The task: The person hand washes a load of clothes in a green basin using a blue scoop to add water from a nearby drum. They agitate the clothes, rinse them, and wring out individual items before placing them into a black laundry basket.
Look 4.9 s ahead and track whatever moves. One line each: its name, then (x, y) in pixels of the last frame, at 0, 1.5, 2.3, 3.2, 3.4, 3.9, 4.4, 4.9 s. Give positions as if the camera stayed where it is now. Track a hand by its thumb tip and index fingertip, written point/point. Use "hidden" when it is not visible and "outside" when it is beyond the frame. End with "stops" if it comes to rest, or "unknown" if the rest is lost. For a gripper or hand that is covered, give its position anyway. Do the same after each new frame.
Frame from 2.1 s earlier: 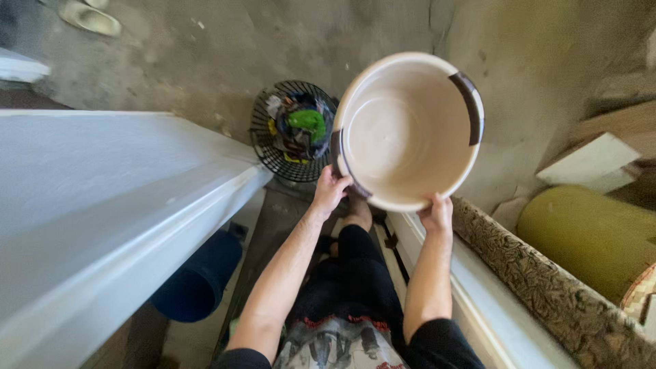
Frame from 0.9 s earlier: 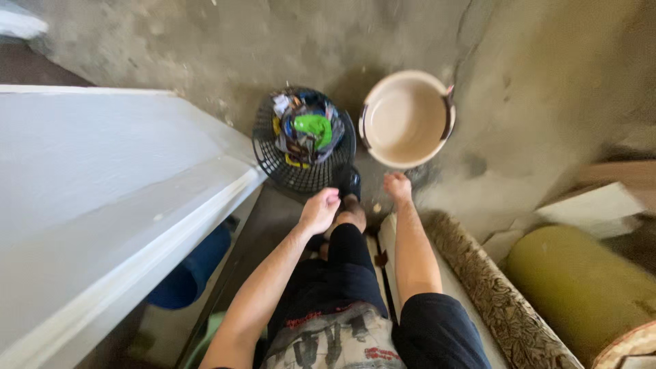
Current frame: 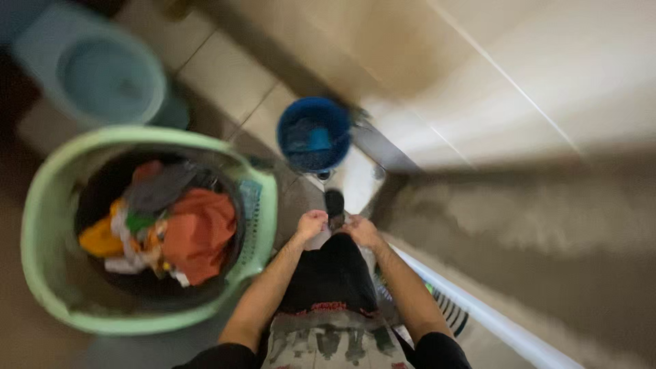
blue water scoop: (319, 139) (306, 147) (256, 128) (116, 238) (124, 243) (325, 107) (288, 128) (306, 134)
left hand: (330, 212)/(331, 211) (311, 223)/(307, 217) (224, 193)/(230, 186) (181, 258)/(185, 250) (196, 254)/(204, 246) (275, 200)/(267, 197) (297, 176)/(287, 171) (290, 183)/(280, 177)
right hand: (340, 226)/(347, 216) (303, 175)/(309, 172) (324, 169)/(329, 165) (190, 289)/(199, 261) (211, 276)/(214, 251) (345, 158)/(359, 146) (325, 140)/(320, 124) (313, 161)/(313, 158)

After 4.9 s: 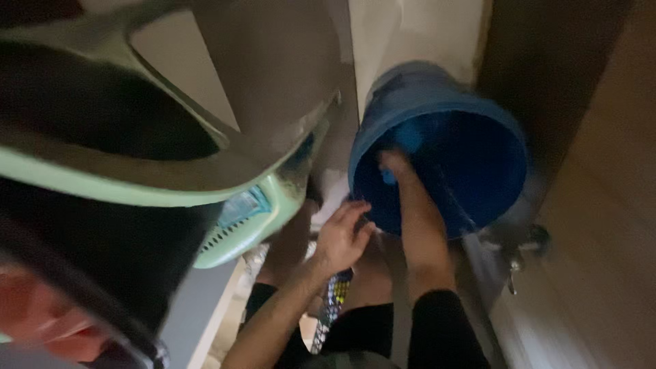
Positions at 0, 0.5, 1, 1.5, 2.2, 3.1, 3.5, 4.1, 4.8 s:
blue water scoop: (407, 137) (457, 212) outside outside (436, 236) hidden hidden hidden hidden
rust-red garment: (41, 318) (41, 318) (41, 318) (41, 318) (41, 318) (187, 292) (235, 225) (217, 311) (265, 242)
dark gray garment: (49, 260) (49, 260) (49, 260) (49, 260) (49, 260) (131, 187) (240, 155) (133, 333) (266, 217)
left hand: (371, 221)/(368, 201) (382, 251)/(380, 236) (347, 178)/(352, 160) (178, 176)/(189, 164) (311, 229)/(309, 215) (253, 224)/(209, 165) (252, 204)/(239, 166) (263, 291)/(242, 242) (274, 217)/(254, 180)
right hand: (383, 159)/(385, 156) (467, 293)/(469, 289) outside outside (441, 332)/(446, 312) (258, 240)/(255, 142) (281, 206)/(283, 155) (292, 282)/(282, 235) (300, 209)/(290, 158)

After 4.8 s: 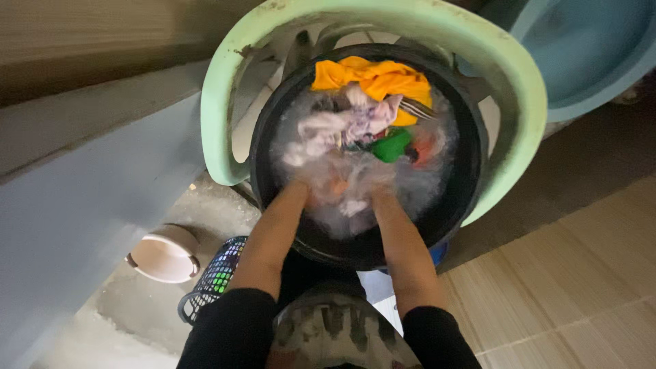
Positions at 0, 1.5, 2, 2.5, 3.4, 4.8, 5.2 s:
rust-red garment: (330, 189) (326, 198) (369, 165) (324, 210) (340, 173) hidden (412, 218)
green cloth: (391, 146) (383, 131) (352, 205) (351, 189) (315, 199) (337, 144) hidden
orange-yellow garment with striped trim: (375, 80) (375, 80) (375, 80) (375, 80) (375, 80) (375, 80) (380, 104)
dark gray garment: (395, 182) (405, 203) (405, 203) (405, 203) (405, 203) (405, 203) (390, 183)
left hand: (342, 175)/(339, 141) (334, 154)/(335, 123) (329, 220)/(336, 166) (336, 161)/(337, 128) (309, 200)/(292, 168) (355, 183)/(344, 144) (371, 138)/(370, 114)
right hand: (352, 179)/(369, 142) (365, 148)/(380, 119) (350, 208)/(379, 174) (353, 153)/(383, 140) (341, 176)/(359, 176) (313, 183)/(321, 164) (402, 151)/(424, 153)

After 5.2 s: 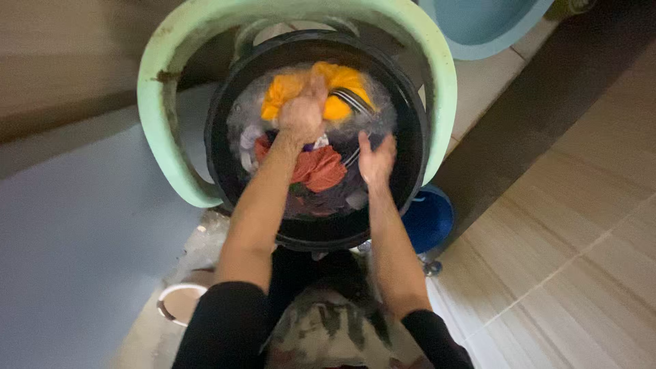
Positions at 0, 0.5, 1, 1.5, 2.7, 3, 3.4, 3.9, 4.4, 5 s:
orange-yellow garment with striped trim: (323, 92) (317, 123) (317, 129) (301, 104) stops
dark gray garment: (354, 164) (353, 177) (352, 181) (317, 166) (321, 143) (343, 190) (307, 137) (304, 141) (291, 167) (300, 148)
left hand: (327, 126)/(320, 105) (309, 192)/(302, 171) (298, 181)/(295, 160) (307, 162)/(287, 130) (322, 152)/(306, 135) (315, 207)/(320, 180) (311, 180)/(282, 119) (304, 151)/(289, 118) (278, 221)/(281, 192) (299, 160)/(293, 133)
right hand: (365, 133)/(389, 129) (366, 125)/(364, 118) (327, 188)/(333, 167) (263, 231)/(259, 214) (360, 138)/(362, 130) (390, 161)/(392, 155) (317, 153)/(352, 127) (320, 132)/(335, 115) (323, 202)/(341, 176) (317, 156)/(327, 113)

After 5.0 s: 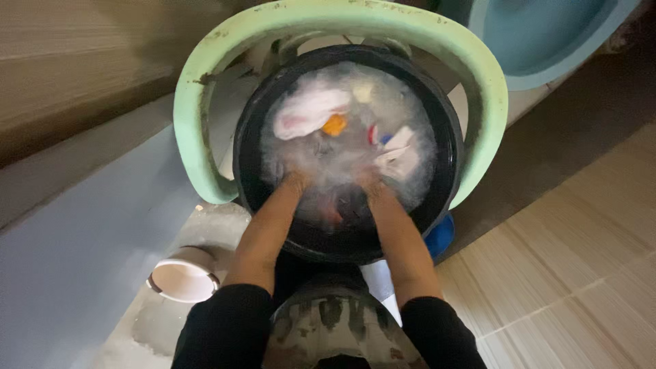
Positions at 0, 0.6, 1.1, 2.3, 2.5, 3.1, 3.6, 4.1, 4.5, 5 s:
rust-red garment: (329, 233) (329, 233) (329, 233) (329, 233) (329, 233) hidden hidden hidden hidden (356, 187)
dark gray garment: (330, 169) (329, 178) (353, 182) (357, 152) (342, 197) (327, 172) (342, 170) (346, 169) (345, 170) hidden
white and pink garment: (310, 112) (310, 112) (310, 112) (325, 114) (319, 147) (323, 109) stops
left hand: (321, 173)/(317, 145) (333, 208)/(335, 188) (317, 182)/(310, 169) (337, 170)/(341, 130) (322, 220)/(327, 183) (320, 181)/(319, 134) (324, 195)/(315, 153) (332, 173)/(324, 138) (320, 169)/(318, 140) (318, 173)/(302, 146)
right hand: (340, 171)/(356, 131) (328, 191)/(337, 163) (389, 189)/(397, 173) (354, 167)/(371, 141) (347, 217)/(357, 186) (324, 181)/(327, 144) (348, 186)/(349, 176) (370, 150)/(375, 152) (359, 178)/(366, 158) (331, 184)/(334, 169)

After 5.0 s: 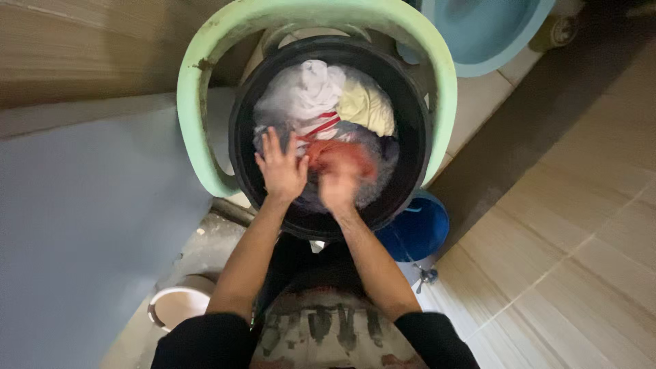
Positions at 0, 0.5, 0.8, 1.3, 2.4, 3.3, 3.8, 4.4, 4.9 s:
blue water scoop: hidden hidden hidden hidden hidden hidden (422, 185) (422, 185) (426, 162)
rust-red garment: (341, 159) (329, 155) (334, 144) hidden hidden hidden hidden hidden hidden
pale yellow garment: (366, 107) (366, 107) (366, 107) (347, 103) (325, 163) (342, 102) (342, 102) (342, 102) hidden
white and pink garment: (312, 90) (312, 90) (312, 90) (310, 73) (302, 93) (302, 93) (302, 93) (302, 93) hidden
left hand: (308, 156)/(292, 130) (318, 148)/(304, 140) (324, 145)/(312, 137) (329, 143)/(321, 94) (285, 175)/(288, 152) (305, 156)/(310, 130) (339, 187)/(333, 155) (381, 197)/(386, 178) (366, 189)/(369, 172)
right hand: (322, 167)/(324, 153) (328, 141)/(341, 137) (332, 142)/(344, 138) (341, 110)/(345, 86) (362, 174)/(344, 143) (313, 151)/(341, 122) (348, 185)/(358, 165) (401, 180)/(404, 171) (396, 172)/(400, 168)

